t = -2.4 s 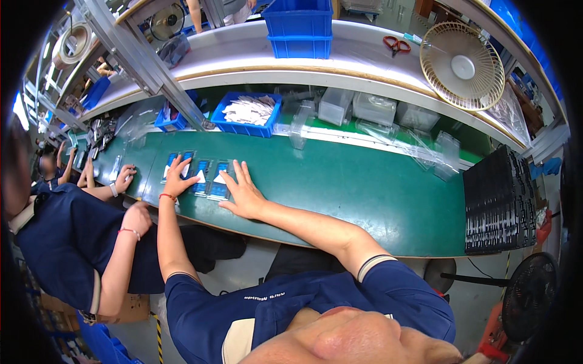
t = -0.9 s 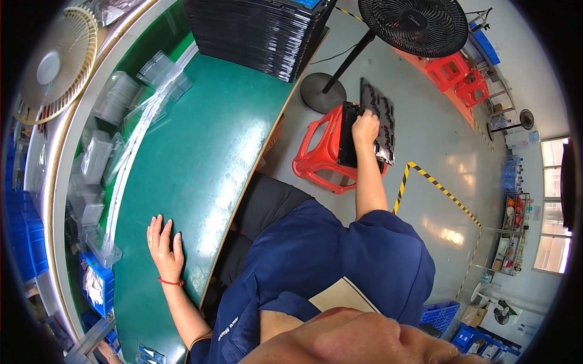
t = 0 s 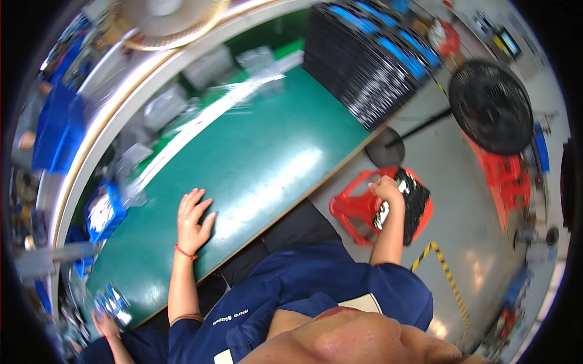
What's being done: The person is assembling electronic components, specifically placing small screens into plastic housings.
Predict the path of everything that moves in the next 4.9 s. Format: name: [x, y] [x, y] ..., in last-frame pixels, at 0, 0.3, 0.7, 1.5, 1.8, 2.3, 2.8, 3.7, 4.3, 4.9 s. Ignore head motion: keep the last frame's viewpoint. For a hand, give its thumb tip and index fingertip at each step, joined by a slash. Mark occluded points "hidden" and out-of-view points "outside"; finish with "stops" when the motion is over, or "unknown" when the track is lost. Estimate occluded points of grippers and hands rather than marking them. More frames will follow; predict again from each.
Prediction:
stack of clear plastic trays: [261, 69] [261, 69] [274, 67] [281, 60] [283, 67] [266, 71] stops
clear plastic tray: hidden hidden hidden hidden hidden hidden [262, 42] [214, 176] [198, 203] [182, 213]
clear plastic tray: hidden hidden hidden hidden hidden hidden hidden [223, 172] [213, 171] [220, 159]
clear plastic tray: hidden hidden hidden hidden hidden hidden hidden [235, 157] [220, 179] [220, 179]
left hand: [212, 213]/[209, 201] [235, 187]/[231, 176] [238, 193]/[235, 180] [246, 189]/[242, 175] [244, 187]/[242, 173] unknown
right hand: [369, 189]/[374, 190] [266, 89]/[280, 59] [277, 71]/[290, 57] [283, 46]/[281, 34] [280, 57]/[267, 40] [259, 75]/[277, 59] [266, 60]/[277, 34] [245, 165]/[254, 140] [205, 150]/[209, 127] [301, 116]/[295, 116]

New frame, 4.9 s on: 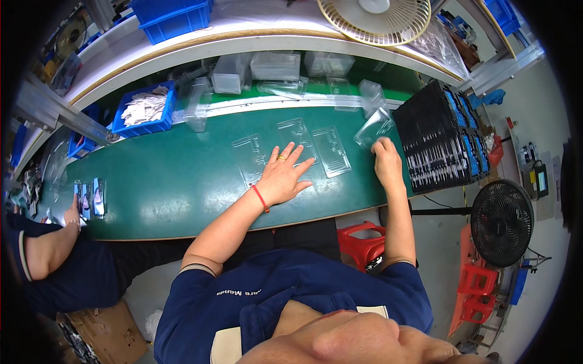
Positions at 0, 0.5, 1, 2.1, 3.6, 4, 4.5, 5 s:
clear plastic tray: [295, 140] [280, 154] [266, 152] [268, 161] stops
clear plastic tray: [374, 128] [336, 148] [324, 150] stops
left hand: [308, 183]/[311, 160] [291, 182]/[285, 175] [281, 169]/[276, 166] [265, 160]/[261, 162] [275, 159]/[270, 163] [276, 153]/[271, 156] stops
right hand: [380, 153]/[376, 150] [353, 170]/[350, 164] [321, 179]/[328, 159] [475, 138]/[481, 137] [468, 99]/[475, 106] [457, 89]/[465, 96] [445, 90]/[451, 91] [456, 81]/[467, 87]

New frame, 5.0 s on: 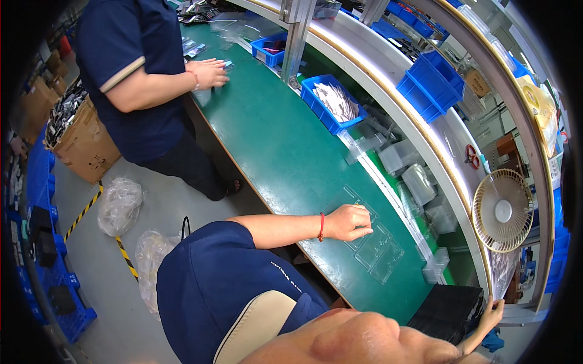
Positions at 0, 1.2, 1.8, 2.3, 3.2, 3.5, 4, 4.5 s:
flat blue rectangular component: hidden [339, 209] [326, 186] stops
flat blue rectangular component: hidden [315, 208] [363, 224] [357, 219] [344, 209] stops
flat blue rectangular component: hidden [304, 204] [327, 212] [355, 232] stops
flat blue rectangular component: hidden [297, 203] [318, 208] [342, 226] [387, 262] [375, 258] [370, 246] [370, 248]
left hand: [370, 232]/[364, 230] [309, 222]/[319, 205] [330, 223]/[336, 209] [346, 243]/[351, 219] [350, 240]/[365, 217] [348, 239]/[357, 212] [337, 115]/[341, 114] [341, 95]/[342, 93]
right hand: [490, 297]/[492, 307] [342, 197]/[351, 186] [365, 218]/[373, 208] [354, 225]/[367, 211] [388, 254]/[397, 252] [376, 255]/[387, 248] [371, 246]/[382, 239] [371, 246]/[381, 240]

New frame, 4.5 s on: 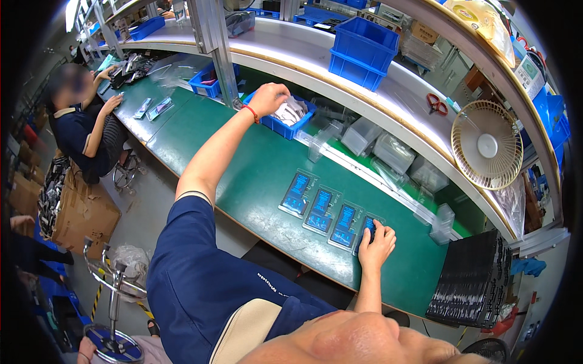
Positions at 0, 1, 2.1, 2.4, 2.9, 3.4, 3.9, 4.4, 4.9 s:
clear plastic tray: [298, 193] [298, 193] [298, 193] [298, 193] [298, 193] [298, 193] [298, 193] [263, 174] [184, 128]
clear plastic tray: [322, 210] [322, 210] [322, 210] [322, 210] [322, 210] [322, 210] [322, 210] [287, 187] [198, 136]
clear plastic tray: [345, 225] [345, 225] [345, 225] [345, 225] [345, 225] [345, 225] [345, 225] [311, 205] [216, 146]
clear plastic tray: [367, 236] [367, 236] [367, 236] [367, 236] [367, 236] [367, 236] [367, 236] [336, 213] [232, 156]
flat blue rectangular component: [297, 193] [297, 193] [297, 193] [297, 193] [297, 193] [297, 193] [297, 193] [264, 172] [185, 126]
flat blue rectangular component: [321, 210] [321, 210] [321, 210] [321, 210] [321, 210] [321, 210] [321, 210] [287, 186] [198, 134]
flat blue rectangular component: [344, 225] [344, 225] [344, 225] [344, 225] [344, 225] [344, 225] [344, 225] [310, 204] [216, 146]
flat blue rectangular component: [367, 233] [368, 236] [368, 236] [368, 236] [368, 236] [368, 236] [368, 236] [335, 211] [231, 156]
white triangular pick: hidden [303, 185] [294, 198] [294, 198] [294, 198] [294, 198] [294, 198] [259, 179] [235, 164]
white triangular pick: hidden hidden hidden [319, 217] [319, 213] [318, 209] [318, 209] [289, 192] [198, 137]
white triangular pick: hidden hidden hidden hidden [335, 233] [346, 226] [346, 226] [314, 207] [218, 146]
white triangular pick: hidden hidden hidden hidden hidden hidden [370, 235] [334, 216] [231, 155]
white triangular pick: hidden hidden [313, 209] [318, 214] [327, 223] [276, 154] hidden hidden hidden
left hand: [285, 98]/[286, 96] [299, 183]/[301, 179] [318, 214]/[317, 210] [323, 219]/[326, 215] [331, 230]/[339, 215] [278, 153]/[277, 138] [286, 98]/[276, 84] [300, 205]/[293, 179] [212, 144]/[207, 128]
right hand: [368, 231]/[376, 222] [307, 185]/[311, 186] [327, 215]/[329, 213] [346, 218]/[348, 219] [339, 231]/[339, 227] [379, 232]/[380, 227] [342, 259]/[364, 230] [309, 234]/[317, 210] [232, 178]/[241, 152]

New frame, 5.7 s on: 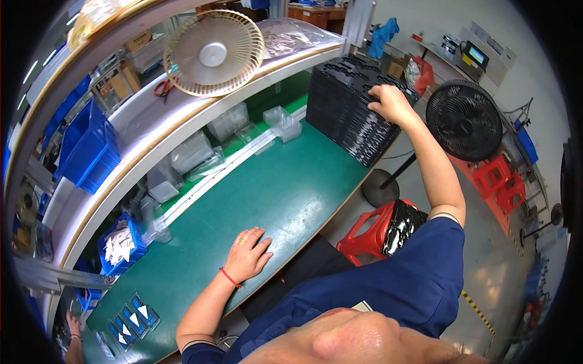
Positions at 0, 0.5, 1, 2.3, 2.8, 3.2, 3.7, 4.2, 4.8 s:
black plastic tray: [366, 80] [423, 99] [408, 234] [410, 237] [400, 218] [393, 206] stops
red plastic stool: [374, 234] [374, 234] [374, 234] [379, 239] [370, 223] [366, 226] stops
clear plastic tray: hidden hidden hidden hidden hidden hidden hidden [277, 109] [223, 187]
clear plastic tray: hidden hidden hidden hidden hidden hidden hidden [280, 107] [227, 182]
clear plastic tray: hidden hidden hidden hidden hidden hidden hidden [278, 108] [226, 184]
clear plastic tray: hidden hidden hidden hidden hidden hidden hidden [278, 108] [226, 184]
left hand: [272, 254]/[269, 241] [263, 256]/[263, 242] [259, 257]/[260, 244] [257, 258]/[256, 246] [260, 259]/[258, 247] [266, 246]/[261, 239] [272, 228]/[268, 227] [272, 226]/[269, 224] [235, 206]/[234, 205]
right hand: [371, 108]/[371, 94] [421, 117]/[426, 102] [389, 234]/[395, 232] [360, 244]/[359, 240] [351, 225]/[350, 221] [340, 248]/[337, 243] [282, 127]/[296, 108] [282, 120]/[292, 102] [236, 195]/[227, 172]

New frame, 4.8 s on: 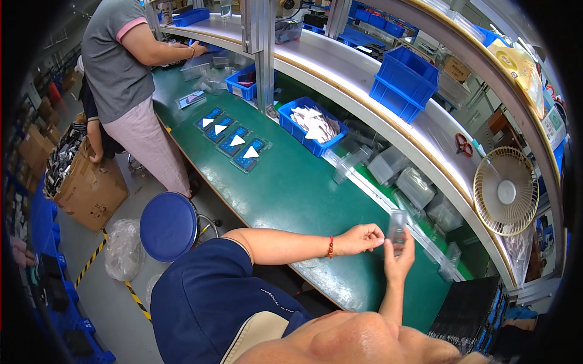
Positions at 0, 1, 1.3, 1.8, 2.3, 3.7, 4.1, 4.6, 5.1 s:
clear plastic tray: [397, 229] [383, 236] [413, 239] [413, 278] [413, 278] [403, 288] [402, 268] [406, 275] [406, 275]
clear plastic tray: [397, 229] [382, 236] [378, 234] [380, 246] [393, 263] stops
clear plastic tray: [397, 229] [381, 236] [377, 234] [377, 247] [373, 244] [360, 243] [360, 250] stops
clear plastic tray: [397, 229] [381, 236] [377, 234] [379, 246] [375, 242] [344, 220] [348, 228] stops
left hand: [381, 244]/[380, 241] [378, 236]/[373, 238] [376, 229]/[373, 235] [375, 242]/[374, 244] [371, 237]/[369, 239] [343, 261]/[354, 245] [345, 264]/[357, 249] [348, 250]/[353, 241] [348, 243]/[349, 238]
right hand: [389, 241]/[408, 228] [381, 242]/[391, 231] [401, 247]/[417, 242] [374, 249]/[389, 237] [372, 245]/[390, 236] [400, 287]/[417, 283] [404, 273]/[421, 270] [493, 336]/[490, 340] [489, 327]/[488, 339]

